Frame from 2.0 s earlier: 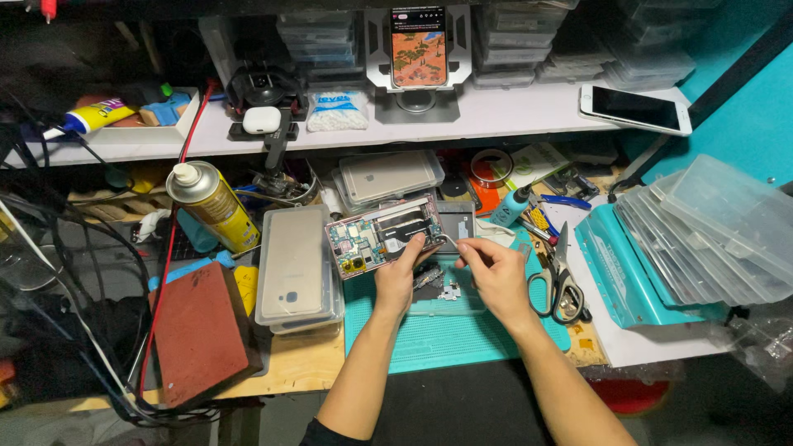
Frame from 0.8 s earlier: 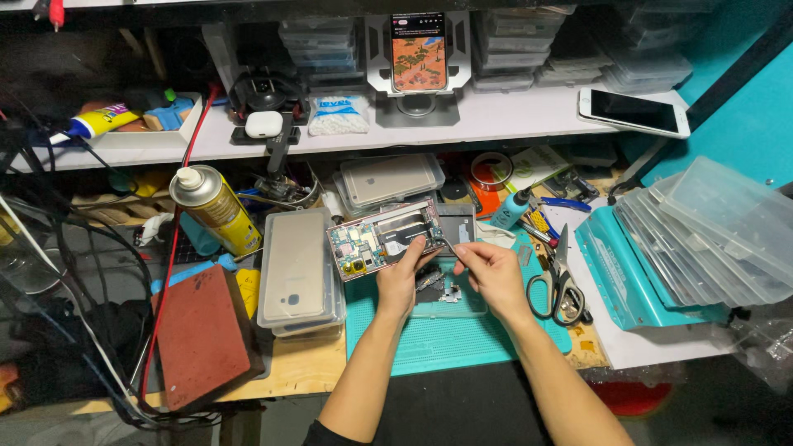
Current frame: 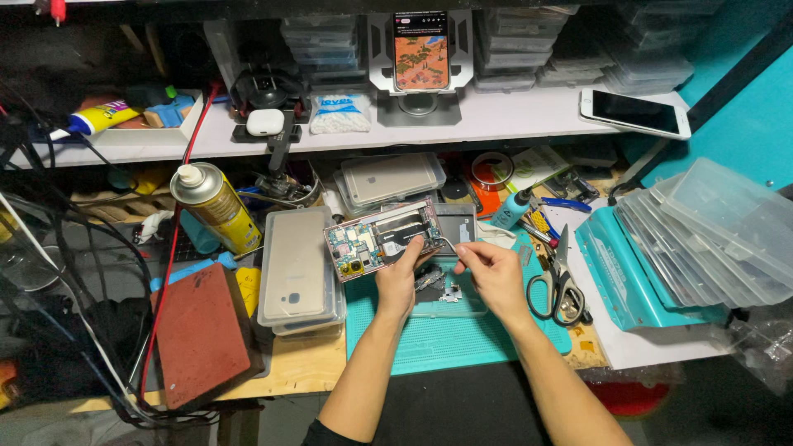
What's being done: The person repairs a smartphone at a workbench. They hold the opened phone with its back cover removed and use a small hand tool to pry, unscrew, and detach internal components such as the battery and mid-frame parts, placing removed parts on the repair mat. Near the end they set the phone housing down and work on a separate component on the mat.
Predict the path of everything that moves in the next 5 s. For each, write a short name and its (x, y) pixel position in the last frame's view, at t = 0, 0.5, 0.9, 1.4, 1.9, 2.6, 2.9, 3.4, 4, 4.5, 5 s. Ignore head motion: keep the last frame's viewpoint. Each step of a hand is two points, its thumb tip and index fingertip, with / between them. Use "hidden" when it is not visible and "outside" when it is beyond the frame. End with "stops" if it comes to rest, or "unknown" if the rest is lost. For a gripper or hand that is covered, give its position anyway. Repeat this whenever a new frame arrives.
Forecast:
opened smartphone with exposed internals: (383, 239) (383, 240) (383, 239) (388, 237) (384, 243) (382, 236) (362, 238) (371, 226) (405, 214) (395, 215) (396, 215)
curved metal tweezers: (457, 251) (456, 255) (457, 251) (464, 251) (414, 257) (463, 236) (489, 232) (482, 244) (468, 240) (455, 265) (453, 269)
left hand: (418, 241)/(416, 229) (417, 241)/(415, 229) (417, 240)/(411, 224) (427, 238)/(426, 227) (422, 246)/(424, 240) (415, 237)/(418, 231) (390, 249)/(388, 238) (388, 239)/(384, 222) (411, 234)/(418, 221) (395, 232)/(409, 219) (400, 232)/(412, 222)
right hand: (460, 249)/(454, 250) (458, 250)/(451, 252) (460, 250)/(453, 246) (454, 252)/(453, 236) (402, 267)/(405, 247) (464, 222)/(463, 214) (475, 230)/(476, 228) (463, 244)/(464, 239) (449, 242)/(442, 240) (446, 271)/(444, 256) (440, 272)/(440, 261)

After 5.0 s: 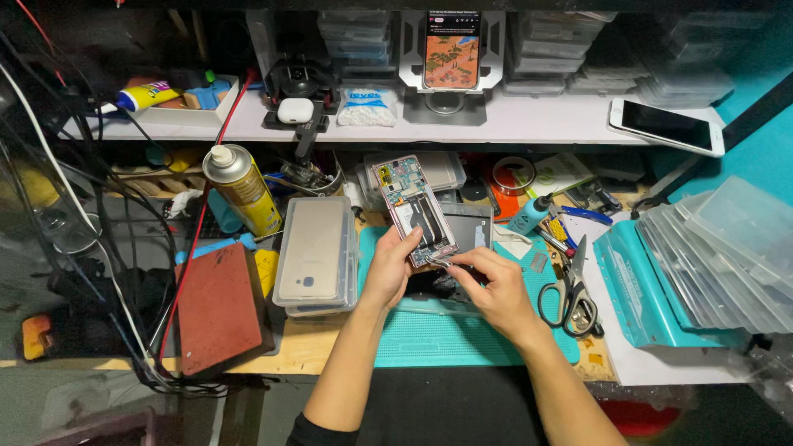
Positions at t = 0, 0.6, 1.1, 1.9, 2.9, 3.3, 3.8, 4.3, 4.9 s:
opened smartphone with exposed internals: (414, 212) (417, 215) (416, 218) (413, 211) (410, 204) (406, 203) (400, 202) (398, 206) (424, 214)
curved metal tweezers: (466, 269) (461, 266) (460, 268) (478, 255) (469, 261) (469, 255) (462, 264) (526, 271) (516, 254)
small charging-port circuit board: (430, 255) (438, 253) (437, 256) (437, 252) (434, 259) (430, 251) (434, 249) (494, 267) hidden
left hand: (416, 228)/(429, 219) (422, 251)/(433, 224) (424, 248)/(433, 227) (423, 250)/(430, 220) (421, 242)/(425, 219) (418, 234)/(423, 214) (421, 233)/(421, 213) (416, 237)/(416, 213) (424, 247)/(427, 210)
right hand: (452, 271)/(454, 260) (455, 268)/(457, 258) (450, 267)/(451, 256) (468, 260)/(466, 248) (460, 264)/(459, 258) (471, 262)/(468, 255) (462, 265)/(459, 262) (521, 273)/(521, 274) (502, 254)/(503, 242)

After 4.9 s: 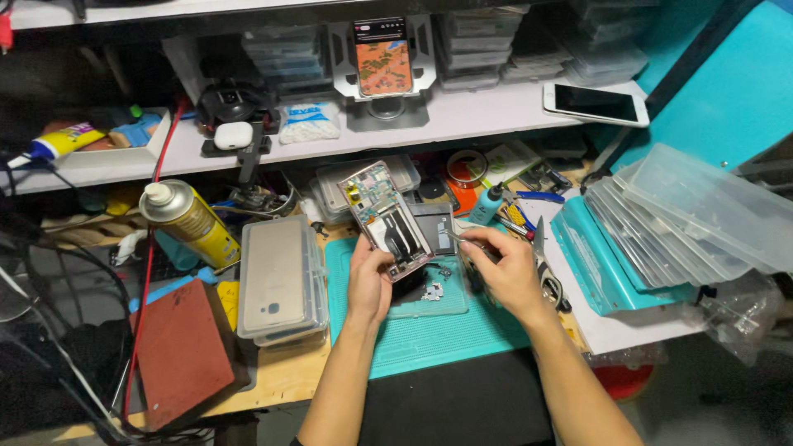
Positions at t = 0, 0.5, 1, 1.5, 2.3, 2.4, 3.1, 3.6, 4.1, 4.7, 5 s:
opened smartphone with exposed internals: (385, 219) (394, 232) (397, 233) (398, 233) (400, 238) (400, 237) (402, 236) (398, 233) (371, 220) (373, 216) (376, 216)
curved metal tweezers: (478, 245) (443, 244) (442, 243) (443, 248) (443, 242) (443, 242) (443, 243) (446, 242) (443, 255) stops
left hand: (390, 252)/(388, 215) (396, 243)/(399, 232) (399, 246)/(402, 237) (402, 248)/(405, 241) (400, 246)/(404, 236) (399, 246)/(403, 234) (403, 243)/(407, 232) (388, 235)/(401, 229) (381, 236)/(373, 216) (381, 234)/(375, 212) (384, 233)/(380, 209)
right hand: (466, 247)/(465, 235) (431, 245)/(432, 233) (430, 245)/(434, 235) (428, 247)/(429, 235) (431, 243)/(425, 236) (432, 242)/(427, 234) (431, 244)/(427, 241) (435, 241)/(430, 238) (435, 263)/(432, 248) stops

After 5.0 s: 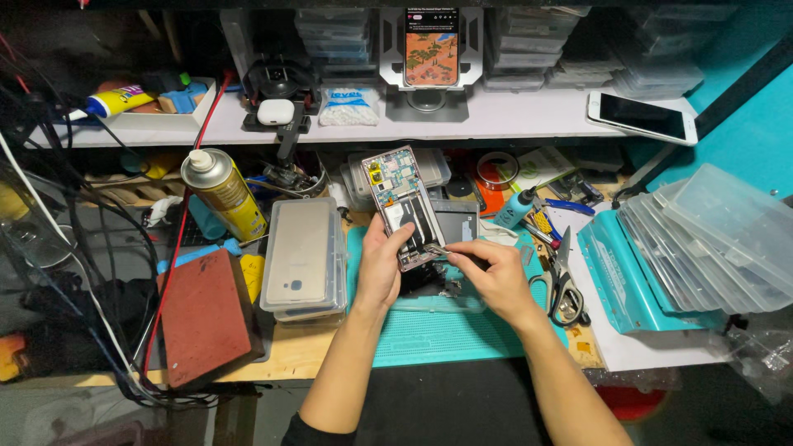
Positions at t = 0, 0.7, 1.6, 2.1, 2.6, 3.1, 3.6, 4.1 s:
opened smartphone with exposed internals: (403, 207) (405, 207) (403, 209) (410, 214) (416, 217) (426, 216) (429, 219) (430, 224)
black ribbon flex cable: (414, 224) (414, 224) (414, 224) (414, 224) (414, 224) (436, 233) stops
left hand: (409, 225)/(407, 201) (410, 223)/(409, 199) (418, 234)/(409, 204) (419, 232)/(415, 208) (424, 231)/(421, 209) (426, 220)/(429, 207) stops

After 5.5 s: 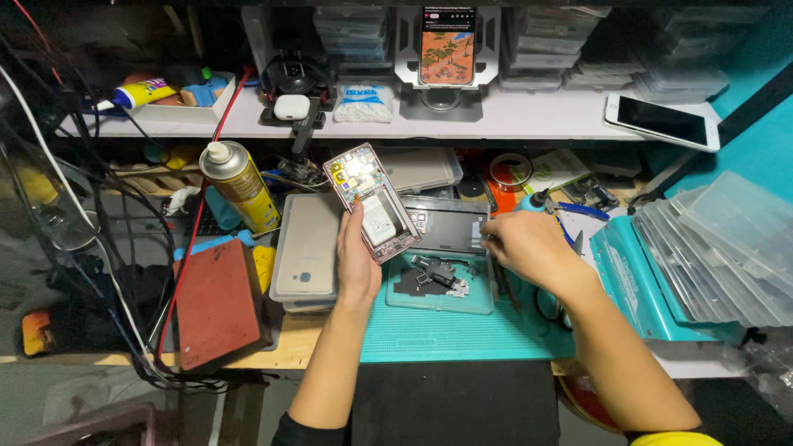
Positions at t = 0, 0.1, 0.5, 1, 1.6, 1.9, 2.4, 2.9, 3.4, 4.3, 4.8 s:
opened smartphone with exposed internals: (372, 203) (376, 203) (409, 215) (423, 223) (422, 224) (425, 226) (429, 225) (428, 225) (421, 218) (414, 208) (413, 209)
curved metal tweezers: (486, 232) (482, 228) (469, 219) (471, 226) (472, 228) (474, 229) (473, 228) (472, 231) (473, 231) (492, 237) (483, 238)
left hand: (355, 209)/(367, 194) (364, 210)/(371, 196) (420, 227)/(416, 211) (436, 234)/(430, 216) (436, 235)/(430, 217) (438, 235)/(433, 218) (424, 216)/(434, 218) (425, 214)/(435, 219) (429, 227)/(425, 210) (441, 227)/(418, 201) (441, 228)/(414, 199)
right hand: (489, 245)/(490, 238) (482, 230)/(483, 220) (472, 230)/(471, 217) (470, 231)/(467, 219) (468, 233)/(464, 221) (469, 232)/(464, 221) (470, 232)/(466, 222) (467, 232)/(462, 223) (467, 238)/(464, 224) (468, 241)/(467, 235) (459, 242)/(454, 237)

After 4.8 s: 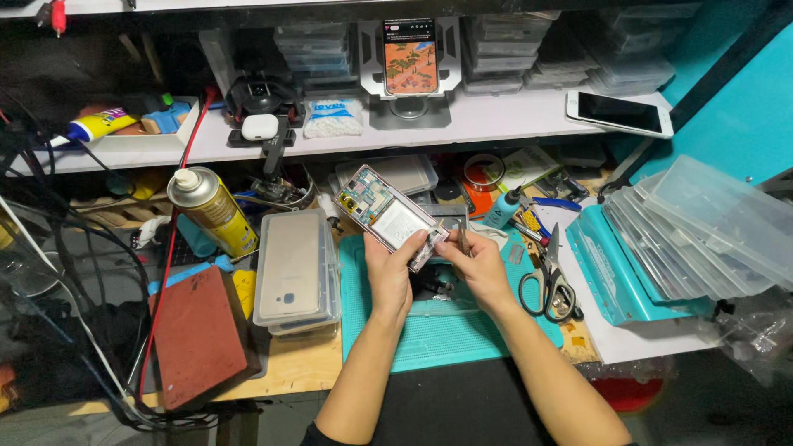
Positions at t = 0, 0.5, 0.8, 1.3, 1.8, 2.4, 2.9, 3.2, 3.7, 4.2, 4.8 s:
opened smartphone with exposed internals: (393, 218) (388, 215) (392, 212) (400, 218) (405, 225) (409, 227) (406, 228) (406, 229) (373, 216) (368, 215) (366, 215)
curved metal tweezers: (463, 239) (472, 231) (471, 231) (472, 226) (460, 230) (458, 234) (456, 237) (456, 234) (463, 253) (458, 257) (445, 256)
left hand: (421, 234)/(392, 208) (411, 233)/(389, 209) (423, 242)/(398, 214) (416, 243)/(402, 213) (422, 239)/(410, 218) (426, 241)/(415, 223) (426, 240)/(414, 223) (425, 241)/(412, 224) (390, 222)/(372, 208) stops
right hand: (441, 246)/(435, 241) (461, 239)/(457, 226) (460, 238)/(454, 225) (468, 233)/(459, 216) (450, 238)/(449, 222) (446, 234)/(449, 222) (443, 234)/(446, 224) (444, 232)/(448, 222) (452, 257)/(451, 244) (445, 260)/(446, 248) (441, 258)/(444, 247)

